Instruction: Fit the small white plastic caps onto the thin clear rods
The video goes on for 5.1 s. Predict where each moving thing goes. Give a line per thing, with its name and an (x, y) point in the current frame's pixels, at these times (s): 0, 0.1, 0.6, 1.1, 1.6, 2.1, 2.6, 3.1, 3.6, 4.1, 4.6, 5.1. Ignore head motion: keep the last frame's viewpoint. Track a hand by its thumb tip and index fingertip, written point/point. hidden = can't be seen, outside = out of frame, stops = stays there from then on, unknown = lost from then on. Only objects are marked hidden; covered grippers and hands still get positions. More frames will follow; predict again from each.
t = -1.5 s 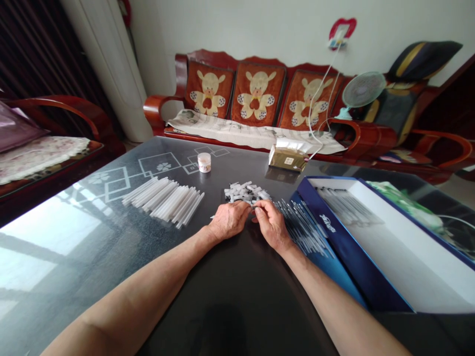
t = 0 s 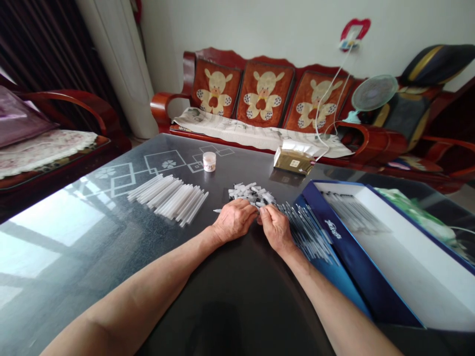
translucent white pen barrel: (238, 210) (238, 209) (238, 210) (238, 212) (238, 211) (238, 211) (244, 202) (242, 191) (235, 187) (237, 190) (241, 206) (242, 207)
left hand: (256, 214)/(255, 215) (256, 214)/(255, 214) (256, 215)/(254, 214) (256, 215)/(254, 217) (256, 214)/(255, 214) (255, 213)/(254, 213) (259, 214)/(258, 207) (247, 191)/(246, 196) (237, 192)/(238, 188) (237, 197)/(241, 193) (250, 209)/(254, 203) (251, 212)/(254, 206)
right hand: (262, 208)/(260, 219) (263, 207)/(261, 220) (262, 209)/(258, 212) (262, 208)/(259, 219) (262, 210)/(258, 216) (261, 209)/(258, 214) (269, 201)/(263, 210) (255, 212)/(252, 218) (255, 218)/(245, 209) (253, 218)/(249, 213) (274, 200)/(274, 200) (272, 201)/(271, 200)

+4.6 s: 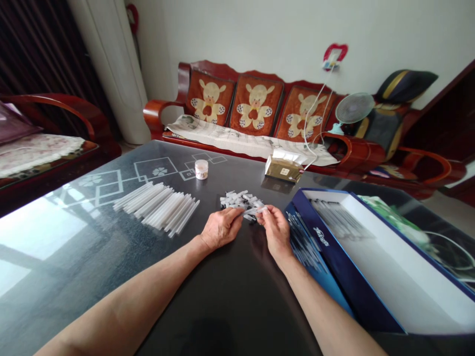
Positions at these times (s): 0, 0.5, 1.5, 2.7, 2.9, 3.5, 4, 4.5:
translucent white pen barrel: (232, 215) (232, 215) (236, 217) (354, 217) (327, 218) hidden hidden hidden
small white plastic cap: (260, 210) (258, 210) (251, 217) hidden hidden hidden hidden hidden
left hand: (241, 218)/(245, 212) (241, 220)/(245, 214) (242, 221)/(238, 222) (239, 214)/(243, 200) (236, 212)/(240, 202) (226, 204)/(231, 201) (224, 206)/(230, 199) (210, 226)/(208, 215)
right hand: (264, 209)/(264, 208) (262, 210)/(262, 209) (255, 212)/(255, 211) (350, 221)/(346, 220) (331, 223)/(328, 227) (320, 205)/(313, 205) (255, 225)/(249, 225) (254, 224)/(249, 231)

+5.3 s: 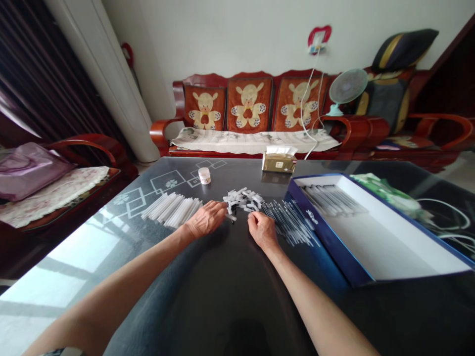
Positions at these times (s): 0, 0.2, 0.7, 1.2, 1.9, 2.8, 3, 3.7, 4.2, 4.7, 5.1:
translucent white pen barrel: (217, 210) (227, 209) (230, 209) (227, 210) (226, 211) (224, 211) (220, 212) (216, 205) (216, 208) (222, 210) (224, 211)
thin clear refill rod: hidden hidden hidden (277, 221) (267, 212) (250, 203) hidden hidden hidden hidden hidden
left hand: (224, 215)/(226, 215) (233, 211)/(236, 207) (239, 209)/(241, 203) (238, 209)/(241, 205) (240, 209)/(242, 202) (242, 210)/(243, 207) (238, 208)/(239, 209) (226, 201)/(228, 193) (226, 200)/(228, 195) (234, 205)/(236, 200) (237, 208)/(240, 205)
right hand: (252, 215)/(249, 222) (252, 214)/(249, 221) (260, 213)/(254, 210) (276, 216)/(277, 220) (258, 198)/(258, 195) (244, 205)/(243, 206) (254, 200)/(252, 197) (247, 208)/(242, 205) (233, 222)/(231, 222) (246, 204)/(244, 202) (244, 204)/(244, 202)

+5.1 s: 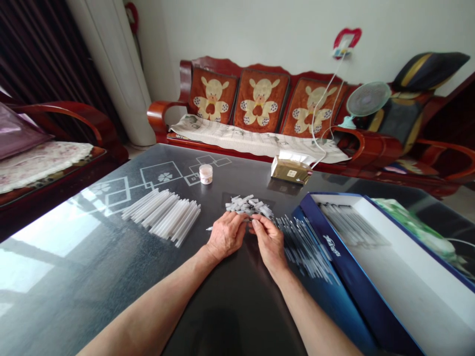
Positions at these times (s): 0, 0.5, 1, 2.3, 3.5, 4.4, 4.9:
right hand: (254, 220)/(252, 216) (254, 219)/(252, 217) (252, 220)/(250, 217) (256, 218)/(252, 229) (256, 218)/(252, 230) (253, 221)/(251, 227) (252, 220)/(251, 232)

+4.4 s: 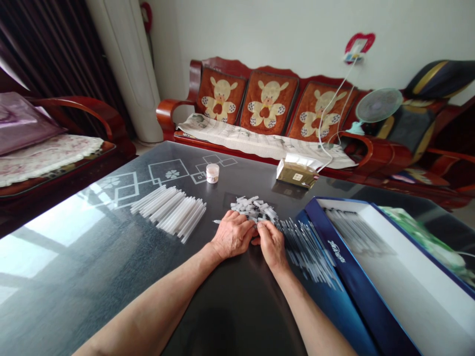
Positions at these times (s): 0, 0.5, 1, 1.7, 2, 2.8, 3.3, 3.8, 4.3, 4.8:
translucent white pen barrel: (236, 223) (236, 223) (237, 221) (238, 209) (232, 203) (237, 220) (240, 221) (240, 222) stops
small white plastic cap: hidden hidden hidden hidden hidden (268, 216) (267, 217) (263, 219) (263, 221) (258, 222)
left hand: (254, 229)/(254, 227) (253, 229)/(254, 228) (255, 228)/(256, 224) (242, 206)/(244, 205) (235, 205)/(237, 198) (248, 220)/(251, 213) (251, 224)/(255, 217) (251, 225)/(254, 219) (253, 225)/(253, 227) (252, 225)/(249, 229)
right hand: (259, 222)/(256, 228) (258, 221)/(256, 233) (258, 220)/(255, 231) (248, 228)/(244, 238) (266, 225)/(259, 220) (268, 221)/(265, 213) (272, 217)/(274, 214) (268, 219)/(268, 215) (267, 219)/(265, 211) (265, 218)/(263, 214)

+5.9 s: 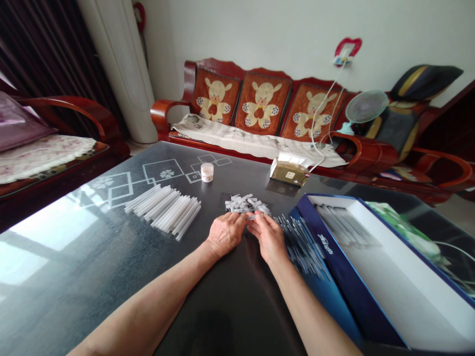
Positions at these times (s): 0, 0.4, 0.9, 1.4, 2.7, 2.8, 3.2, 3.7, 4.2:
translucent white pen barrel: (237, 218) (249, 218) (349, 219) hidden hidden hidden hidden hidden hidden
small white plastic cap: (251, 216) (260, 221) hidden hidden hidden hidden hidden hidden hidden
translucent white pen barrel: hidden hidden hidden hidden (209, 232) (212, 233) (230, 233) (242, 215) (235, 211)
left hand: (244, 221)/(245, 220) (247, 221)/(248, 211) (239, 215)/(243, 200) (239, 218)/(245, 213) (206, 225)/(217, 224) (207, 229)/(221, 230) (225, 232)/(229, 232) (252, 217)/(257, 208) (253, 214)/(253, 209)
right hand: (257, 212)/(256, 212) (255, 222)/(254, 219) (350, 223)/(345, 220) (341, 223)/(342, 226) (255, 244)/(249, 243) (255, 244)/(249, 243) (261, 241)/(253, 238) (263, 240)/(255, 236) (272, 226)/(274, 228)

